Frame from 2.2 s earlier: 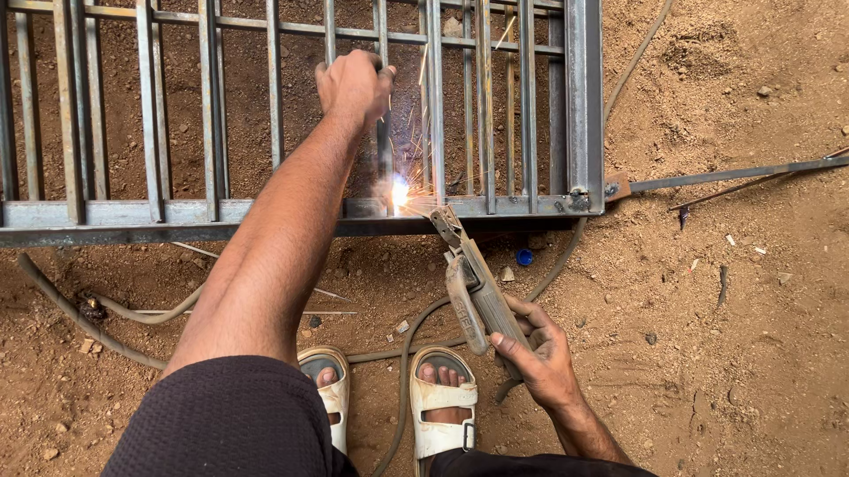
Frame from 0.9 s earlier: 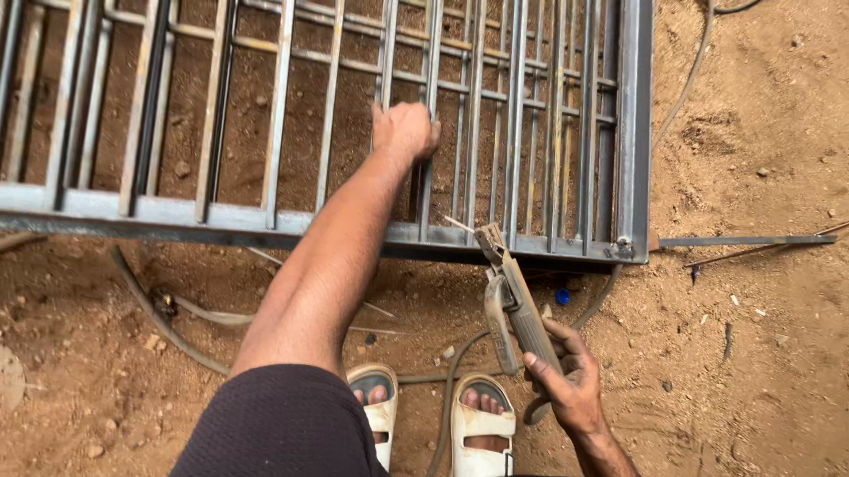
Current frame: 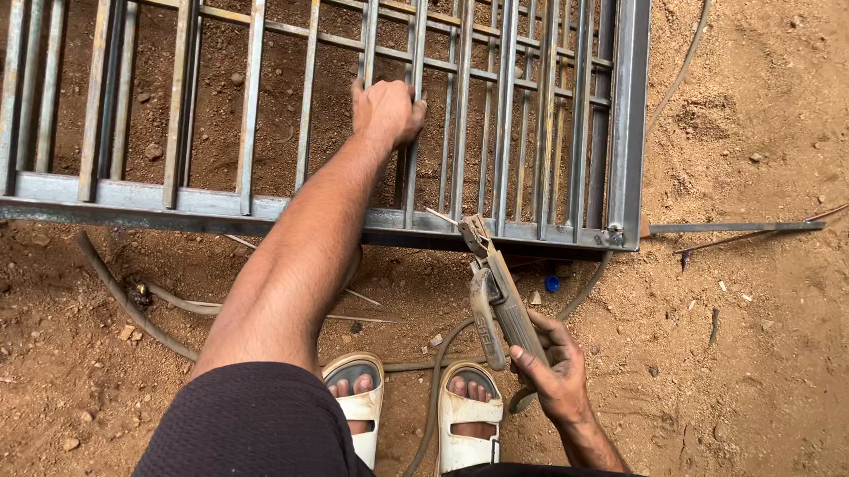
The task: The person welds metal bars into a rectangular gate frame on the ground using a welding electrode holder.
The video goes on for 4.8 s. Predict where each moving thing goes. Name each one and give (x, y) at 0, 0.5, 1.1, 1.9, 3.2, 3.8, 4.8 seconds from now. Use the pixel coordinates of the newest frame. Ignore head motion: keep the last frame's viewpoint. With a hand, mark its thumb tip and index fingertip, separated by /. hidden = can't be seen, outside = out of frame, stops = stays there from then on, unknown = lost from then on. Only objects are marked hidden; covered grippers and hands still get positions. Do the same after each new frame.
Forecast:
welding electrode holder: (500, 294) (496, 294) (493, 293) (483, 291) (478, 296) (478, 296) (488, 280)
short welding electrode stub: (442, 216) (437, 218) (435, 218) (428, 219) (425, 223) (421, 225) (419, 209)
right hand: (517, 352)/(525, 315) (513, 350)/(520, 315) (511, 349)/(518, 313) (501, 344)/(506, 310) (497, 348)/(500, 316) (496, 351)/(502, 312) (508, 337)/(515, 300)

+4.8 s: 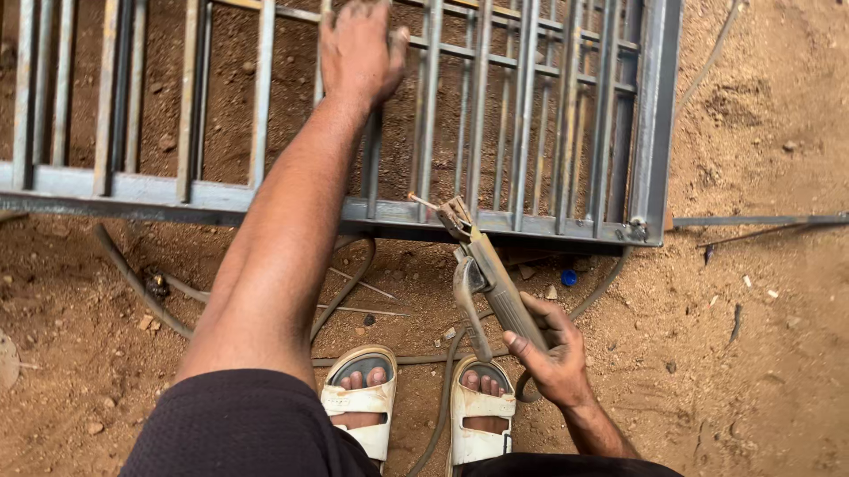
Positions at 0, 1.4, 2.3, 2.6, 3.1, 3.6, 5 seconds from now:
welding electrode holder: (494, 278) (485, 269) (476, 271) (473, 272) (472, 274) (471, 272) (461, 269)
short welding electrode stub: (424, 203) (417, 202) (410, 205) (408, 204) (405, 204) hidden (393, 205)
right hand: (513, 339)/(521, 300) (504, 328)/(513, 291) (494, 327)/(500, 289) (493, 328)/(499, 289) (491, 328)/(497, 290) (490, 324)/(499, 285) (488, 325)/(498, 283)

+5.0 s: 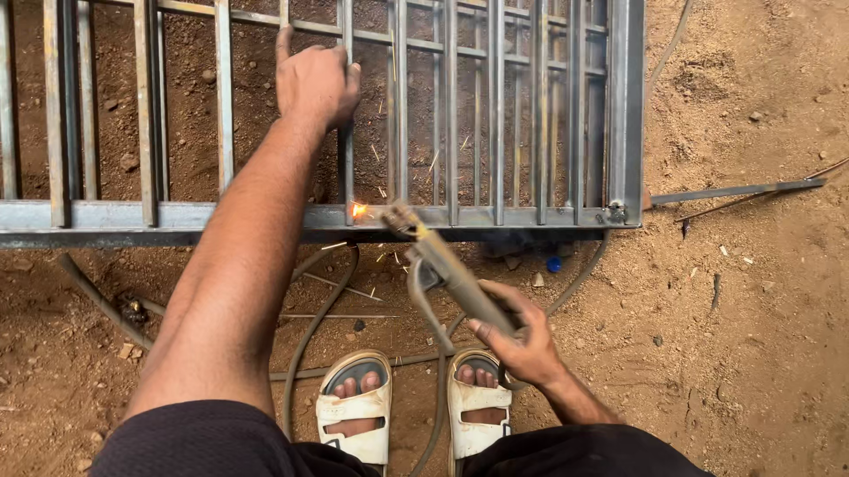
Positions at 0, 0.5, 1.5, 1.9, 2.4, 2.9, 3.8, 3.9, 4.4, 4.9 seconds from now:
welding electrode holder: (448, 272) (542, 262) (526, 240) (624, 211) (423, 262) (512, 282) (558, 280) (540, 279) (535, 280) (542, 282)
short welding electrode stub: (374, 212) (494, 172) (482, 152) hidden hidden hidden hidden hidden hidden hidden
square metal bar: (284, 20) (284, 20) (359, 127) (342, 78) outside outside outside outside outside outside
left hand: (355, 64)/(343, 65) (366, 80)/(328, 88) (418, 12)/(367, 3) (353, 25)/(320, 16) (283, 54)/(269, 55) (307, 33)/(308, 21) (348, 59)/(331, 8) (344, 55)/(333, 7) (350, 44)/(335, 10) (355, 46)/(339, 10)
right hand: (479, 327)/(486, 283) (555, 327)/(568, 288) (540, 290)/(540, 251) (601, 289)/(637, 241) (464, 339)/(485, 312) (536, 367)/(567, 345) (595, 348)/(609, 332) (584, 343)/(597, 326) (576, 341)/(588, 328) (583, 342)/(595, 331)

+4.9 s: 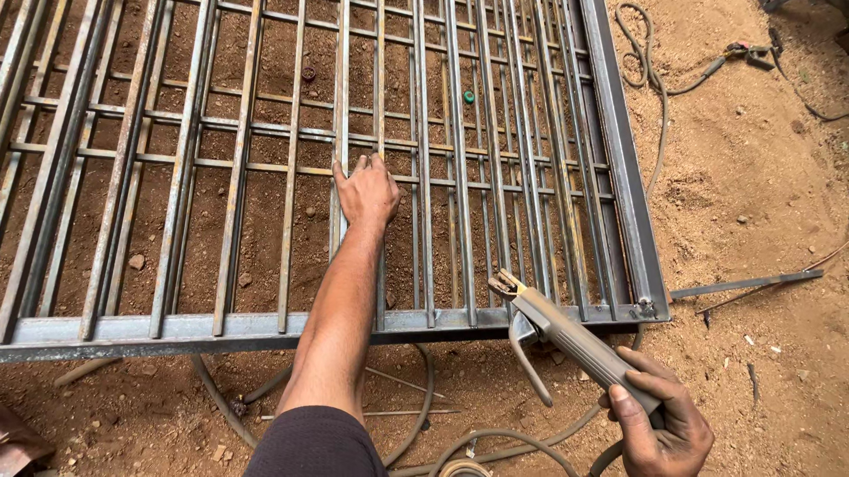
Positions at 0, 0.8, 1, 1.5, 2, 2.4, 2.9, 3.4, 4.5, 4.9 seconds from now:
welding electrode holder: (570, 339) (591, 340) (680, 302) (589, 337) (527, 336) (483, 342) (473, 344) (466, 341) (485, 330) (466, 335)
short welding electrode stub: hidden hidden (591, 210) (521, 250) (460, 264) (419, 280) (408, 285) (405, 283) (421, 265) (402, 280)
square metal bar: (379, 126) (384, 140) (383, 137) (385, 137) (383, 135) (380, 145) (379, 150) (380, 153) (378, 161) (377, 164)
left hand: (385, 172)/(371, 149) (397, 168)/(378, 171) (392, 176)/(376, 173) (391, 170)/(374, 175) stops
right hand: (620, 390)/(628, 378) (673, 390)/(676, 384) (744, 389)/(724, 380) (628, 406)/(589, 370) (562, 400)/(542, 362) (512, 404)/(508, 365) (502, 405)/(497, 365) (494, 399)/(489, 364) (509, 392)/(508, 353) (493, 398)/(494, 356)

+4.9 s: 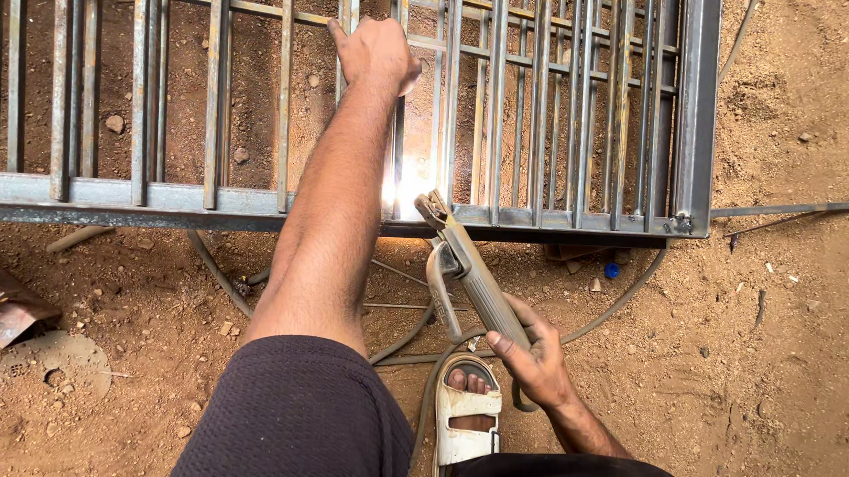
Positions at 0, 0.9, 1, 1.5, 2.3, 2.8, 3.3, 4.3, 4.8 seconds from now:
welding electrode holder: (475, 272) (473, 276) (473, 275) (471, 275) (471, 276) (468, 277) (474, 273) (530, 343) (516, 345)
short welding electrode stub: (414, 201) (410, 202) (409, 202) (407, 203) hidden hidden (405, 205) (484, 296) (480, 311)
square metal bar: (399, 53) (399, 60) (399, 59) (401, 58) (399, 60) (401, 62) (401, 61) (434, 100) (434, 100)
right hand: (494, 340)/(500, 297) (497, 343)/(500, 301) (495, 343)/(500, 300) (493, 342)/(497, 299) (496, 342)/(500, 298) (491, 345)/(502, 297) (501, 336)/(503, 293) (548, 380)/(560, 356) (513, 377)/(540, 331)

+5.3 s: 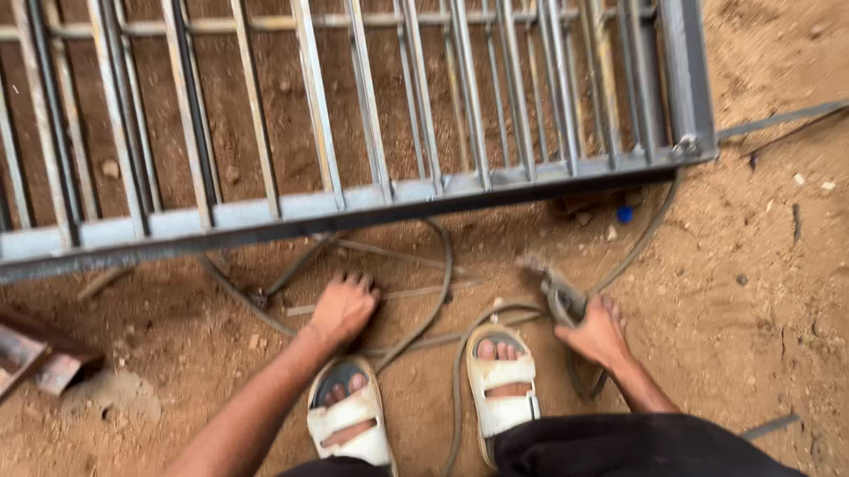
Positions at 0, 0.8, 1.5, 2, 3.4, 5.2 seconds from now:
welding electrode holder: (557, 289) (581, 265) (567, 264) (560, 278) (618, 266) (676, 350)
long welding rod: (385, 253) (399, 93) (391, 125) (398, 99) hidden (703, 217)
left hand: (365, 305)/(365, 298) (330, 183)/(321, 154) (396, 139)/(372, 126) (410, 125)/(380, 90) outside (274, 61)/(269, 48)
right hand: (558, 334)/(588, 294) (577, 312)/(559, 282) (574, 319)/(540, 279) (580, 328)/(555, 271) (635, 289)/(607, 222) (611, 368)/(699, 350)

